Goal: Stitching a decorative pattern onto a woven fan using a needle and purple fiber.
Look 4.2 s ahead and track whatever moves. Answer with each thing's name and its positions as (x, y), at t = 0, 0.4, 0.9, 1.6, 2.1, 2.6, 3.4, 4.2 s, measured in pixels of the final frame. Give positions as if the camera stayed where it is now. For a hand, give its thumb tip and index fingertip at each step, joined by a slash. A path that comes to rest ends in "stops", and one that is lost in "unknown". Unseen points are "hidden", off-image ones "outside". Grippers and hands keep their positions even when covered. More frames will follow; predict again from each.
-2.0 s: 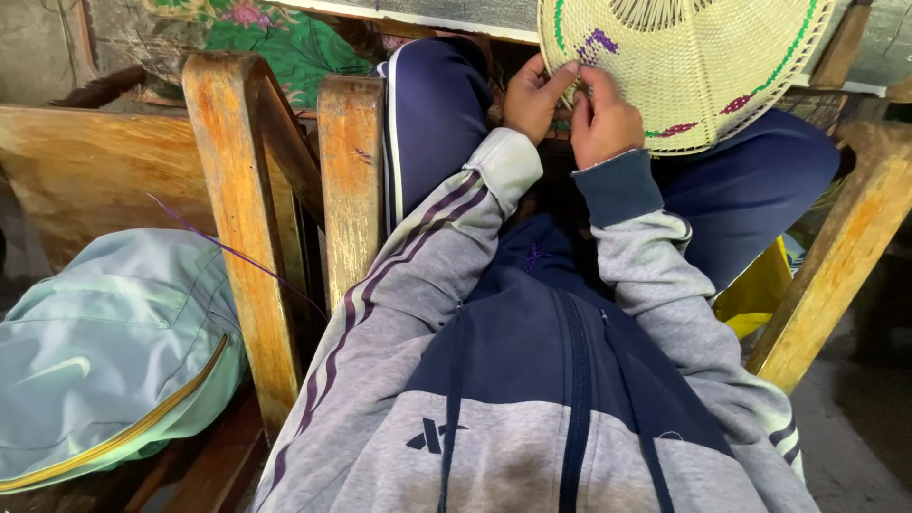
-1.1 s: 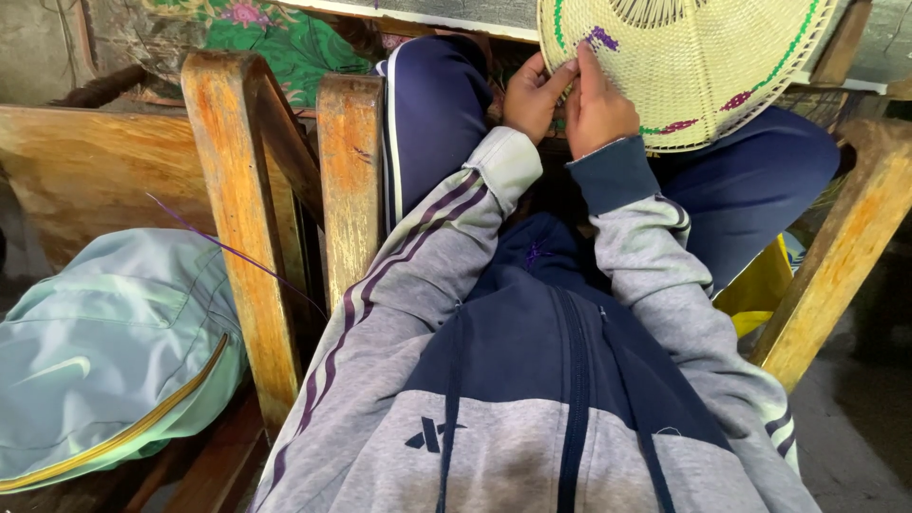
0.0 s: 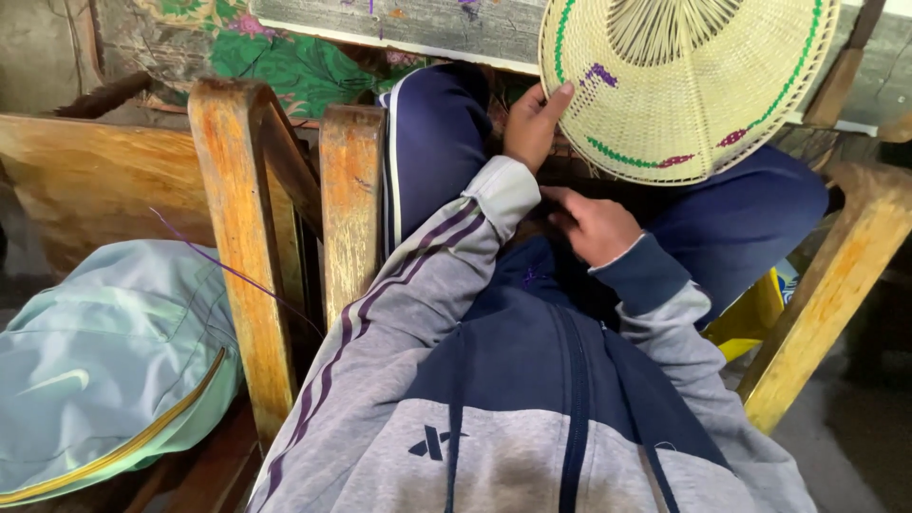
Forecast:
right hand: (553, 217)/(540, 190) (589, 134)/(591, 103) (583, 123)/(585, 90) (584, 117)/(587, 89) (576, 117)/(588, 74) (582, 120)/(585, 77) (562, 179)/(563, 148) (587, 114)/(593, 94)

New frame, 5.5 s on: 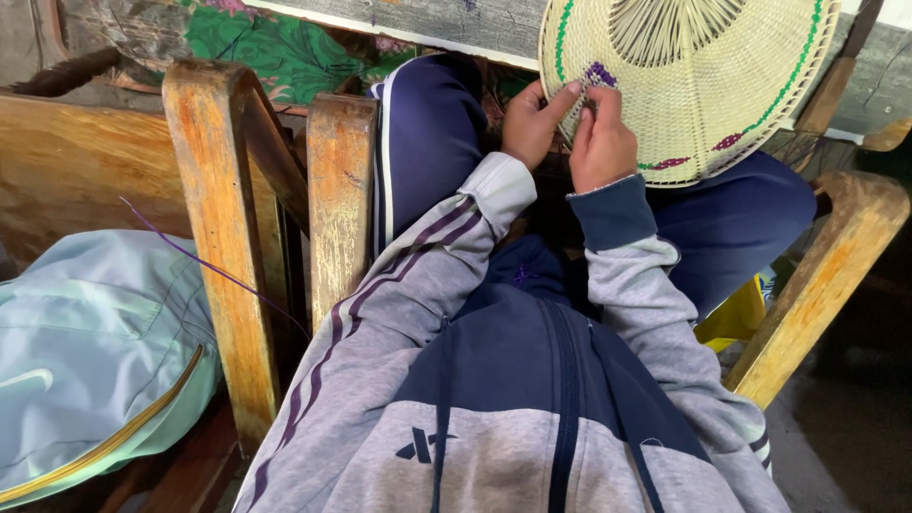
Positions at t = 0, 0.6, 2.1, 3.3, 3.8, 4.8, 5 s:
right hand: (589, 111)/(589, 93) (582, 111)/(593, 73) (580, 215)/(579, 195) (591, 110)/(596, 83) (593, 110)/(598, 82) (620, 86)/(620, 72) (637, 46)/(632, 56)

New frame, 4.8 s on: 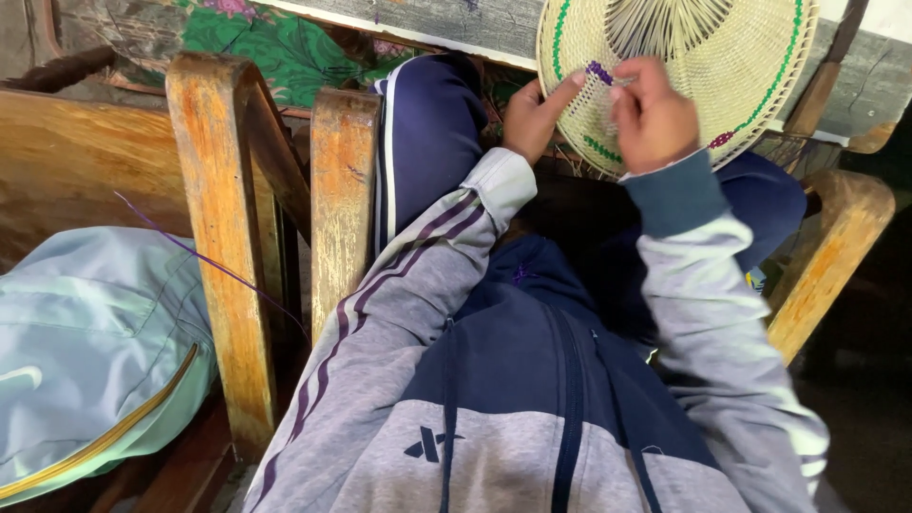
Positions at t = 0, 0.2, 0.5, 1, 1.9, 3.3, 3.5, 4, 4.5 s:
round woven straw fan: (677, 54) (677, 60) (675, 72) stops
left hand: (581, 78)/(584, 85) (582, 83)/(582, 80) (580, 85)/(579, 82) (578, 85)/(580, 83) (577, 85)/(577, 81) (557, 82)/(562, 79) (560, 77)/(566, 73) (574, 82)/(576, 78) (572, 83)/(576, 74)
right hand: (618, 86)/(618, 72) (635, 47)/(630, 56) (613, 62)/(615, 63) (594, 70)/(608, 69) (591, 75)/(596, 65) (578, 61)/(603, 59) (574, 113)/(596, 101) (597, 93)/(616, 90) (603, 63)/(614, 64)

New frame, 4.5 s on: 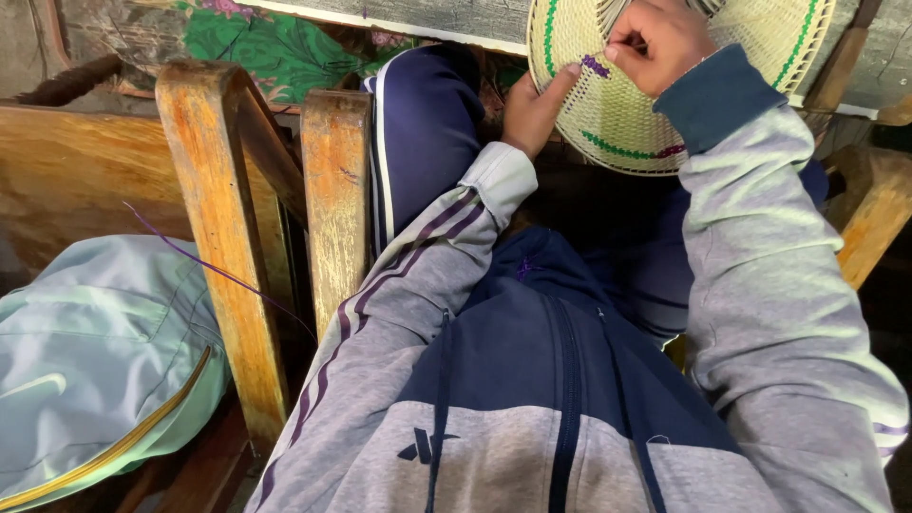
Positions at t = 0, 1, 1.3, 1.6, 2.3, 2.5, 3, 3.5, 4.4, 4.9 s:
thin bamboo needle: hidden hidden hidden hidden hidden hidden (800, 110) (799, 111) (769, 67) (730, 60)
left hand: (576, 68)/(580, 59) (576, 70)/(579, 64) (577, 70)/(578, 62) (576, 69)/(578, 63) (559, 70)/(569, 71) (558, 70)/(567, 73) (586, 65)/(584, 53) (580, 73)/(581, 66) (583, 64)/(582, 58) (582, 64)/(581, 57)
right hand: (608, 46)/(620, 46) (603, 50)/(618, 49) (601, 49)/(617, 48) (599, 51)/(615, 49) (579, 58)/(608, 53) (580, 56)/(606, 57) (576, 178)/(601, 139) (619, 61)/(615, 59) (641, 96)/(639, 88) (619, 99)/(622, 100)

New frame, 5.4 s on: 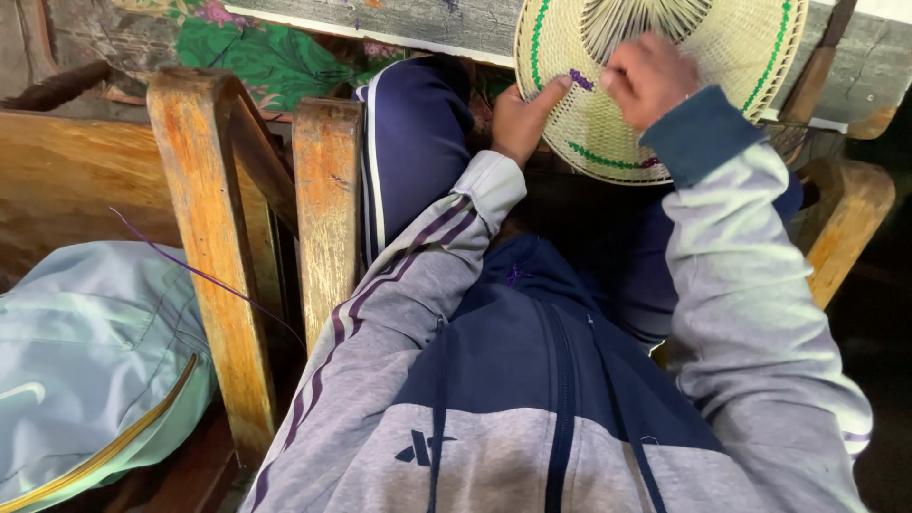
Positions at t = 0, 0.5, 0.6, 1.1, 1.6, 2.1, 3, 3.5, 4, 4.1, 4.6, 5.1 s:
right hand: (607, 74)/(621, 77) (574, 72)/(604, 40) (594, 54)/(606, 47) (597, 70)/(593, 69) (591, 69)/(588, 68) (589, 67)/(580, 65) (587, 61)/(583, 60) (579, 61)/(578, 59) (580, 67)/(580, 57) (580, 68)/(581, 57) (581, 66)/(580, 60) (584, 66)/(581, 66)

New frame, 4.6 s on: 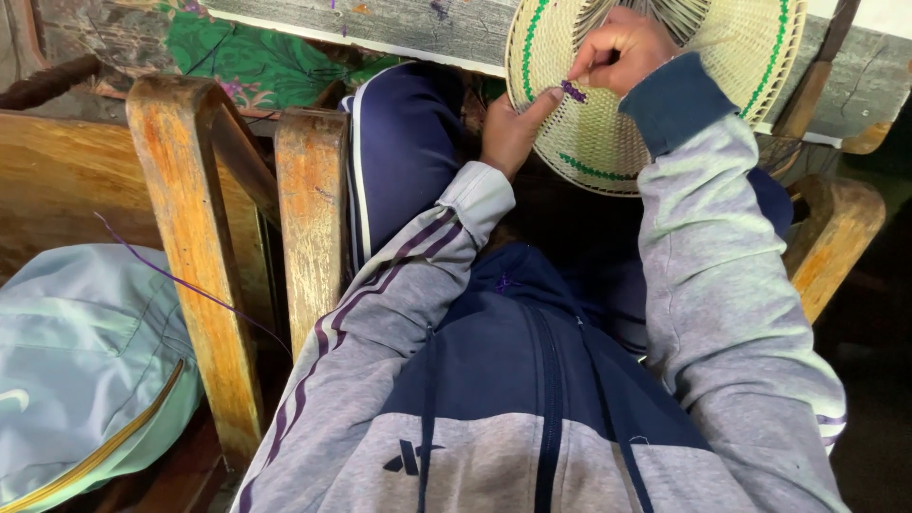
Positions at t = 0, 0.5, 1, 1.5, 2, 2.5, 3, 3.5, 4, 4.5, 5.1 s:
thin bamboo needle: hidden hidden hidden hidden (665, 184) (663, 183) hidden hidden hidden (637, 224) hidden
left hand: (560, 92)/(559, 83) (559, 94)/(556, 82) (545, 91)/(551, 84) (539, 88)/(548, 85) (531, 76)/(545, 79) stops
right hand: (576, 75)/(575, 70) (578, 76)/(575, 76) (561, 77)/(580, 78) (611, 47)/(630, 50) (586, 106)/(575, 101) (583, 107)/(577, 101) (570, 99)/(559, 79) (587, 84)/(577, 72) (558, 79)/(567, 90) (523, 189)/(543, 194) (566, 76)/(597, 88)

